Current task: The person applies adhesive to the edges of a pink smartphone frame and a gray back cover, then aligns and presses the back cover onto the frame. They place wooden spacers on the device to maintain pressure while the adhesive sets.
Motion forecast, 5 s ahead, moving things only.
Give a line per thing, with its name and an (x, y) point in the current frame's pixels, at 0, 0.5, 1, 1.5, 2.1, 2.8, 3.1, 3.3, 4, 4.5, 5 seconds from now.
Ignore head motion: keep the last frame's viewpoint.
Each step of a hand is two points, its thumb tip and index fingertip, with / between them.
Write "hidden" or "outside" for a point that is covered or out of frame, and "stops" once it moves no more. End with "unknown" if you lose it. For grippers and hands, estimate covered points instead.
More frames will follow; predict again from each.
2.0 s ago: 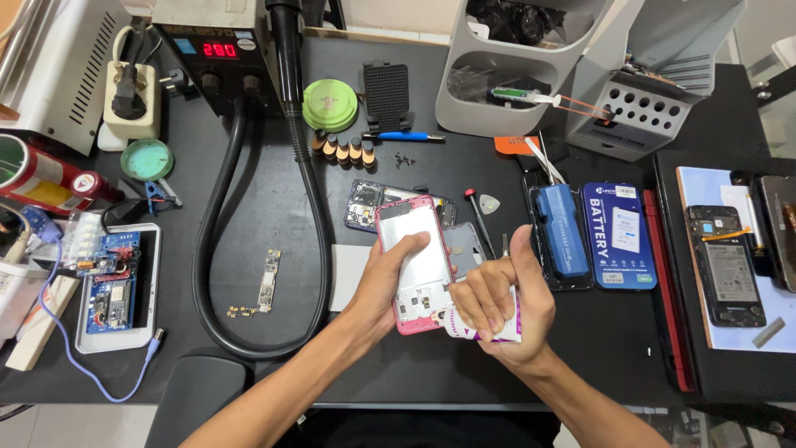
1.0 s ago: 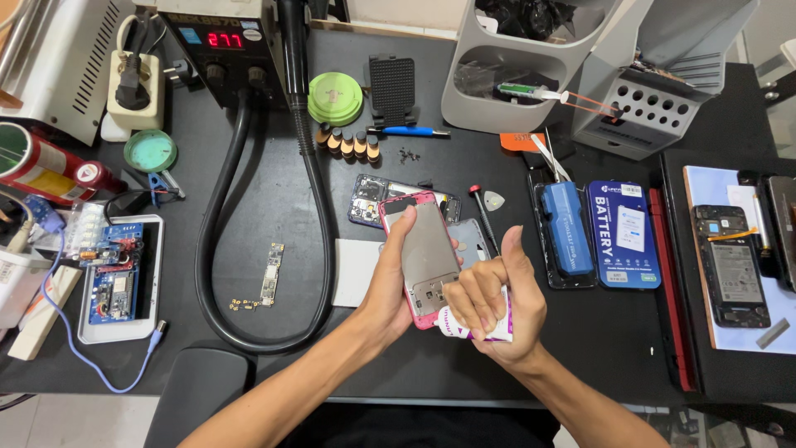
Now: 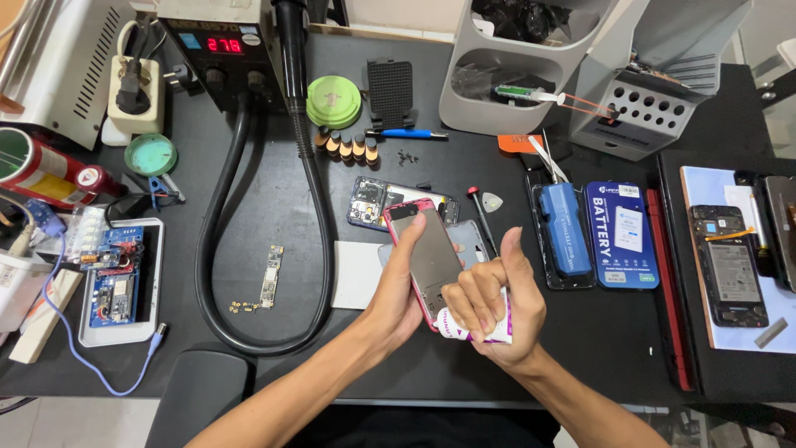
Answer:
pink smartphone frame: (429, 263) (434, 269) (440, 275) (446, 281) (454, 289) (461, 295) (464, 299) (466, 303) (472, 312) (476, 318) (481, 325)
white and purple glue tube: (475, 320) (476, 319) (479, 316) (481, 312) (484, 308) (488, 296) (491, 292) (492, 290) (497, 284) (502, 279) (505, 277)
left hand: (413, 218)/(447, 233) (417, 224)/(451, 237) (419, 226)/(458, 244) (422, 233)/(468, 240) (421, 237)/(477, 246) (417, 243)/(470, 248) (420, 246)/(474, 249) (422, 248)/(480, 252) (426, 254)/(473, 257) (431, 259)/(482, 262) (435, 264)/(482, 268)
right hand: (530, 236)/(511, 313) (532, 232)/(514, 311) (536, 230)/(516, 310) (541, 229)/(521, 305) (542, 225)/(519, 301) (541, 214)/(522, 287) (547, 210)/(525, 284) (548, 209)/(526, 283) (557, 204)/(532, 277) (565, 200)/(536, 273) (571, 198)/(540, 272)

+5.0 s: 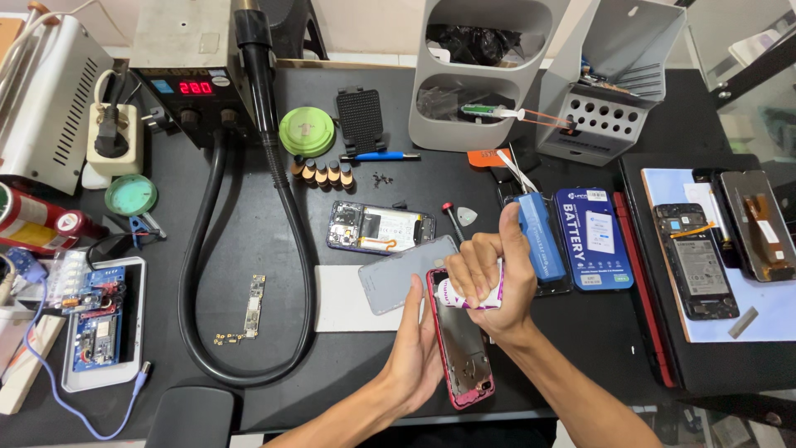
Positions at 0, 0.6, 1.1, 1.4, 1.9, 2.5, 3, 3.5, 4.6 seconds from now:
pink smartphone frame: (460, 337) (463, 343) (453, 336) (385, 295) (367, 319) (383, 333) (404, 299) stops
gray and red phone back cover: (409, 274) (409, 274) (409, 274) (409, 274) (414, 279) (484, 241) (507, 250) (494, 253) (441, 347)
white and purple glue tube: (470, 289) (474, 285) (535, 250) (525, 249) hidden hidden (585, 301) (585, 301) (531, 263)
left hand: (410, 281)/(460, 281) (414, 287)/(472, 287) (397, 279)/(464, 292) (322, 246)/(395, 257) (316, 268)/(362, 264) (380, 267)/(401, 283) (424, 341)/(431, 268) (403, 326)/(435, 258) (430, 271)/(492, 308)
right hand: (526, 209)/(507, 281) (529, 204)/(509, 276) (609, 172)/(574, 232) (539, 186)/(525, 237) (447, 309)/(438, 248) (509, 291)/(525, 224) (525, 310)/(546, 241) (513, 310)/(533, 243) (643, 183)/(570, 250)

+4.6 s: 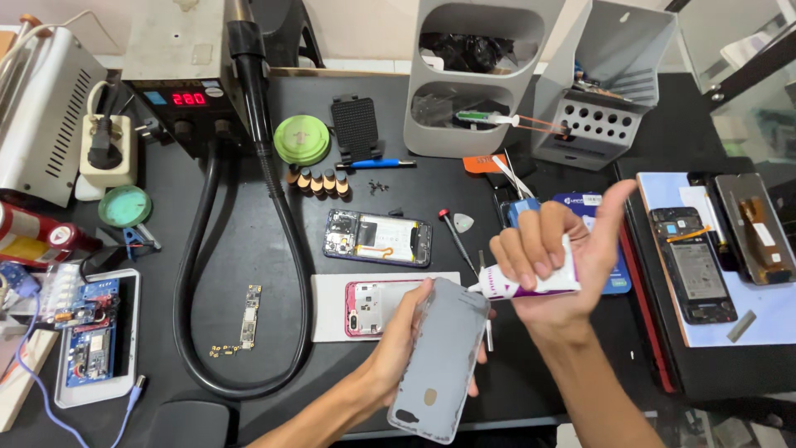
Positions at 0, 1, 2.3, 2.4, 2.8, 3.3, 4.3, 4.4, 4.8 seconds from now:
gray and red phone back cover: (439, 360) (442, 371) (434, 362) (433, 359) (428, 356) (423, 350) (416, 338) stops
white and purple glue tube: (529, 275) (501, 286) (506, 286) (507, 286) (509, 285) (512, 283) (507, 289) (503, 291) (495, 297)
left hand: (428, 282)/(490, 319) (434, 300)/(487, 332) (422, 286)/(476, 325) (422, 285)/(474, 324) (415, 283)/(477, 314) (408, 278)/(472, 304) (399, 269)/(456, 295) (396, 269)/(456, 293) (394, 265)/(456, 283)
right hand: (639, 194)/(567, 262) (587, 205)/(539, 280) (589, 208)/(544, 284) (592, 207)/(546, 283) (592, 207)/(548, 281) (596, 206)/(554, 278) (585, 211)/(545, 283) (581, 211)/(542, 286) (569, 215)/(535, 290)

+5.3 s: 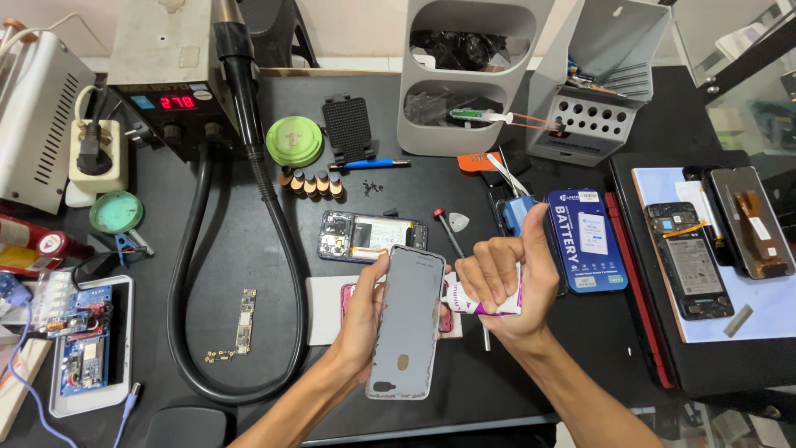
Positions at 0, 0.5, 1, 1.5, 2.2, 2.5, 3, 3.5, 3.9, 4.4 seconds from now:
gray and red phone back cover: (405, 322) (406, 322) (404, 317) (402, 311) (399, 307) (397, 302) (390, 293) (382, 288) (374, 286) (375, 286)
white and purple glue tube: (485, 295) (483, 297) (479, 301) (474, 305) (471, 308) (470, 310) (467, 316) (465, 321) (463, 326) (457, 333)
left hand: (383, 255)/(446, 271) (384, 255)/(447, 268) (379, 253)/(442, 265) (370, 250)/(435, 256) (365, 246)/(430, 250) (360, 243)/(424, 245) (344, 237)/(408, 235) (334, 236)/(396, 237) (323, 238)/(388, 226) (326, 241)/(388, 228)
right hand: (552, 210)/(525, 286) (552, 214)/(525, 292) (545, 217)/(518, 293) (535, 220)/(511, 294) (529, 223)/(511, 300) (527, 224)/(509, 301) (522, 227)/(507, 305) (519, 233)/(502, 310) (515, 237)/(502, 316) (509, 243)/(495, 322)

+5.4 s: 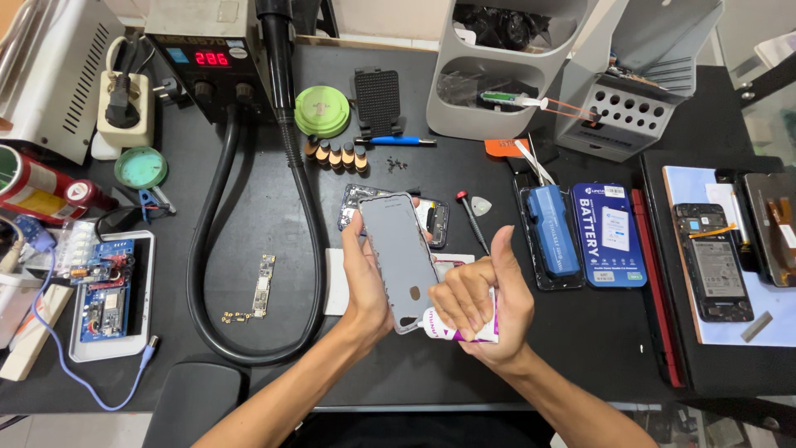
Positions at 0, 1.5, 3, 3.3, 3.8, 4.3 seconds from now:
gray and red phone back cover: (400, 261) (418, 276) (448, 312) (453, 318) (456, 323) (461, 328)
white and purple glue tube: (460, 321) (455, 325) (472, 306) (476, 301) (482, 293) (489, 286)
left hand: (354, 212)/(416, 203) (378, 229)/(435, 224) (412, 252)/(461, 259) (417, 258)/(467, 265) (420, 262)/(468, 278) (426, 268)/(478, 290)
right hand: (520, 234)/(499, 313) (516, 237)/(495, 317) (537, 222)/(513, 300) (544, 217)/(517, 293) (549, 211)/(522, 287) (562, 205)/(529, 281)

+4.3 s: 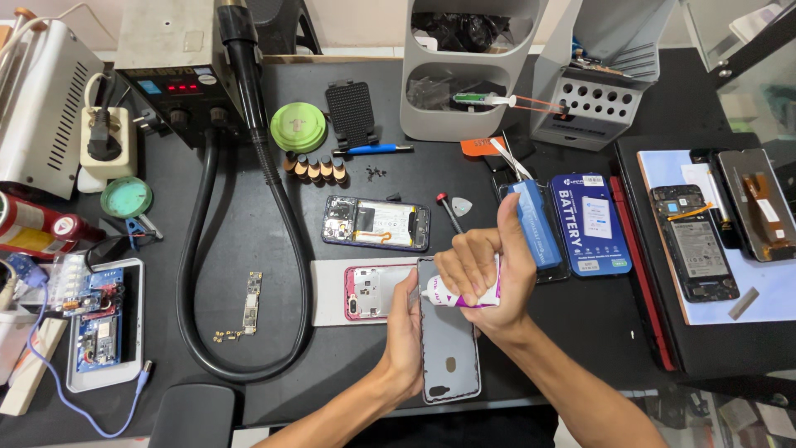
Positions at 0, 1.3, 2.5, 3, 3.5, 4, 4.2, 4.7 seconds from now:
gray and red phone back cover: (448, 331) (452, 340) (454, 343) (426, 333) (412, 321) (405, 310) (361, 275) (398, 292)
white and purple glue tube: (464, 287) (469, 278) (492, 252) (511, 201) (478, 183) (432, 172) stops
left hand: (408, 274)/(462, 292) (414, 280)/(470, 305) (420, 282)/(478, 308) (390, 274)/(450, 282) (378, 264)/(439, 272) (361, 257)/(426, 271) (316, 238)/(383, 232) (424, 331)/(410, 240)
right hand: (527, 201)/(503, 278) (534, 194)/(508, 269) (573, 172)/(531, 245) (562, 146)/(520, 173) (483, 158)/(486, 150) (411, 181)/(408, 161) (457, 181)/(450, 166) (485, 337)/(481, 286)

